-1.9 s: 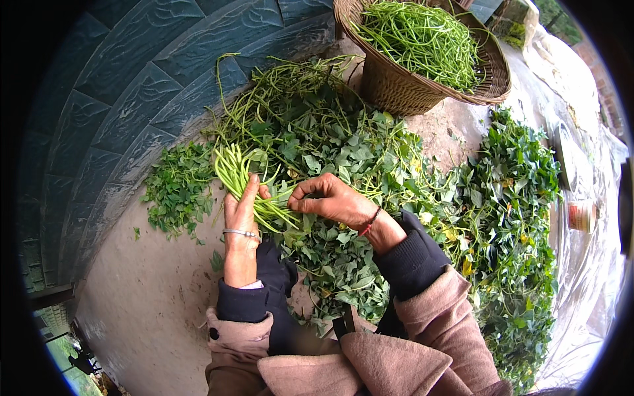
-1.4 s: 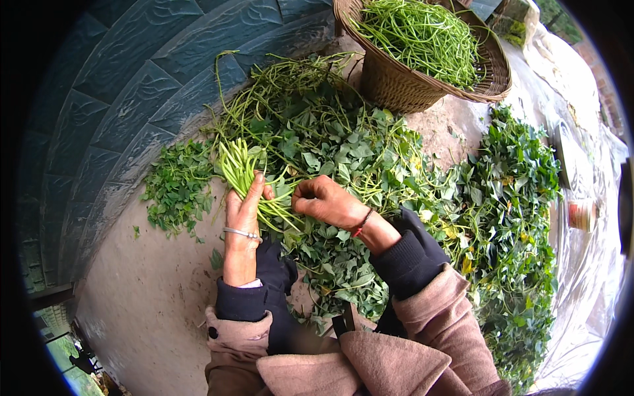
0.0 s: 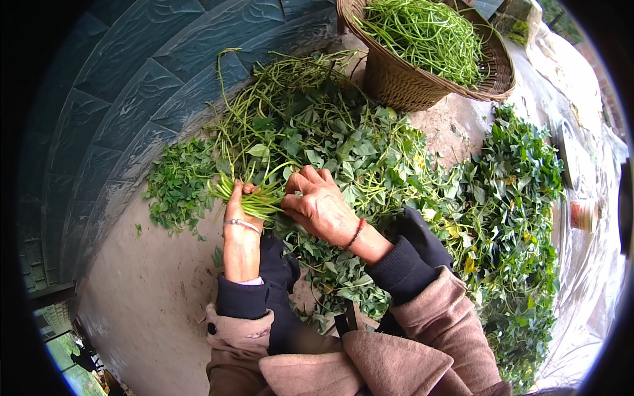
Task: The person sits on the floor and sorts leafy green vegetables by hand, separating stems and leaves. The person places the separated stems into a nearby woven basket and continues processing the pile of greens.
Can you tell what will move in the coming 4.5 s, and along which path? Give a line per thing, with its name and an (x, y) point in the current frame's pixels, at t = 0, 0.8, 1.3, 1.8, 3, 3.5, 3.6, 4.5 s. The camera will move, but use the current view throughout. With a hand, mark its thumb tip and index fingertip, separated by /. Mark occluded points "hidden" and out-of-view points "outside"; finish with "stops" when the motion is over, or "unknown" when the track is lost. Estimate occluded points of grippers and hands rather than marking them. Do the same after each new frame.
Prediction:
left hand: (234, 177)/(242, 186) (229, 177)/(237, 184) (229, 176)/(236, 185) (243, 171)/(250, 177) (232, 167)/(238, 170) (218, 171)/(225, 181) (221, 170)/(227, 180) (216, 175)/(225, 178)
right hand: (290, 215)/(293, 209) (292, 211)/(294, 203) (289, 204)/(291, 193) (296, 201)/(294, 188) (301, 192)/(301, 180) (300, 188)/(303, 179) (294, 192)/(297, 182) (299, 190)/(301, 184)

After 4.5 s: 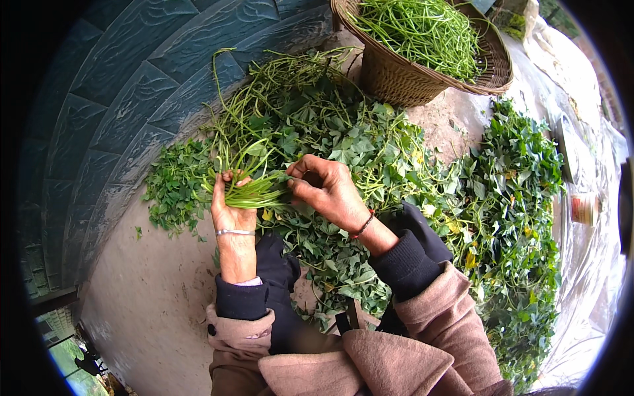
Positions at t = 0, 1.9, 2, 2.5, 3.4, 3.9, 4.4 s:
bunch of green stems: (245, 193) (250, 194) (252, 193) (243, 201) (233, 207) (237, 206) (246, 200)
left hand: (213, 176)/(222, 178) (224, 171)/(228, 176) (225, 170)/(229, 177) (225, 180)/(228, 182) (214, 184)/(216, 185) (218, 183)/(221, 183) (232, 174)/(236, 176)
right hand: (296, 189)/(297, 183) (295, 189)/(294, 187) (303, 176)/(298, 178) (307, 188)/(297, 179) (330, 145)/(329, 133) (300, 207)/(295, 196) (312, 199)/(307, 188)

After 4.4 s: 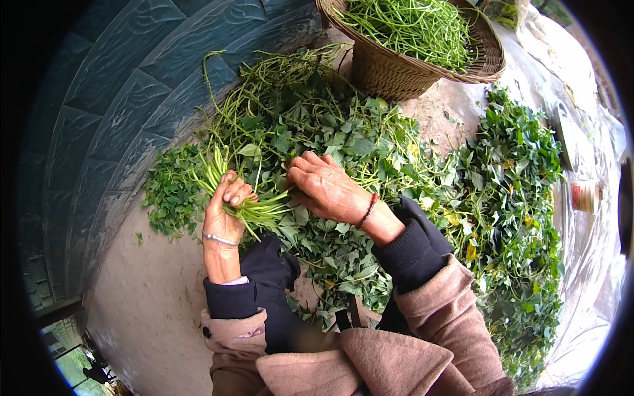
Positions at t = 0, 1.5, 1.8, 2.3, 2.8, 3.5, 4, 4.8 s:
left hand: (223, 175)/(228, 177) (211, 179)/(215, 182) (219, 182)/(222, 184) (223, 178)/(226, 182) (212, 178)/(218, 176) (223, 174)/(226, 176) (202, 178)/(206, 179) (201, 176)/(204, 188)
right hand: (304, 196)/(298, 185) (285, 214)/(275, 201) (290, 221)/(284, 209) (299, 202)/(296, 196) (287, 194)/(286, 192) (291, 189)/(291, 187) (292, 205)/(288, 195) (297, 195)/(292, 188)

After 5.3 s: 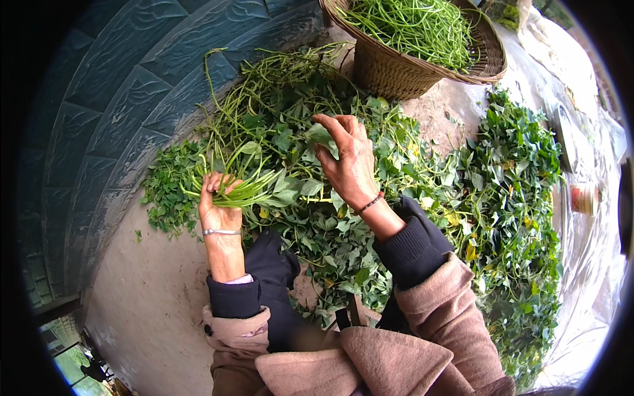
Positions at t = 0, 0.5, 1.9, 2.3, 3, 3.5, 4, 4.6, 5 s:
bunch of green stems: (233, 193) (245, 192) (247, 187) (249, 185) stops
left hand: (203, 173)/(206, 183) (214, 168)/(217, 177) (219, 172)/(223, 179) (222, 170)/(225, 179) (233, 173)/(236, 178) (226, 174)/(229, 181) (227, 173)/(230, 178) (228, 173)/(230, 178) (223, 175)/(225, 178)
right hand: (319, 146)/(318, 137) (290, 200)/(285, 195) (292, 195)/(288, 187) (296, 187)/(295, 180) (287, 193)/(291, 188) (323, 150)/(323, 141) (295, 187)/(292, 178) (297, 182)/(297, 177) (295, 184)/(290, 175)

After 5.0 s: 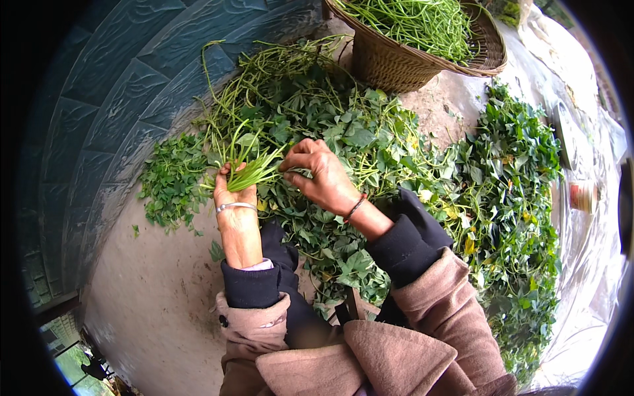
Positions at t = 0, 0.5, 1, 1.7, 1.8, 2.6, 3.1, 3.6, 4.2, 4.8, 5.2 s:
bunch of green stems: (248, 174) (249, 174) (248, 173) (261, 169) (260, 173) (241, 179) hidden hidden hidden hidden hidden
left hand: (219, 167)/(221, 170) (219, 165)/(222, 169) (219, 166)/(221, 171) (231, 153)/(235, 165) (227, 150)/(232, 160) (218, 160)/(229, 154) (341, 35)/(351, 41) (276, 183)/(285, 131) (294, 81)/(295, 79) (302, 95)/(301, 92) (298, 90)/(294, 82)
right hand: (292, 175)/(287, 165) (284, 185)/(281, 176) (313, 145)/(314, 141) (297, 160)/(293, 163) (316, 142)/(310, 148) (316, 200)/(313, 198) (303, 204)/(297, 193) (299, 206)/(292, 198) (351, 262)/(348, 252) (385, 229)/(392, 217) (355, 255)/(360, 245)

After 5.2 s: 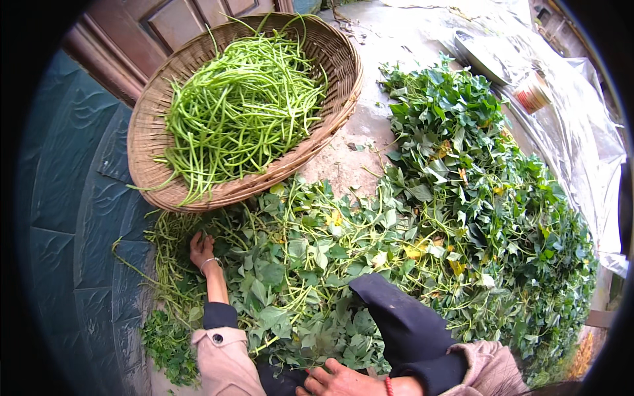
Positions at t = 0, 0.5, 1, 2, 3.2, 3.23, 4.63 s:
left hand: (205, 238)/(198, 233) (206, 313)/(207, 309) (181, 193)/(178, 180) (212, 133)/(209, 127) (269, 102)/(255, 77) (257, 108)/(243, 85) (202, 161)/(202, 140)
right hand: outside/(311, 393) (297, 386)/(293, 381) (290, 389)/(286, 384) (295, 391)/(293, 387) (297, 387)/(292, 383) (297, 388)/(292, 383) (255, 356)/(258, 354)

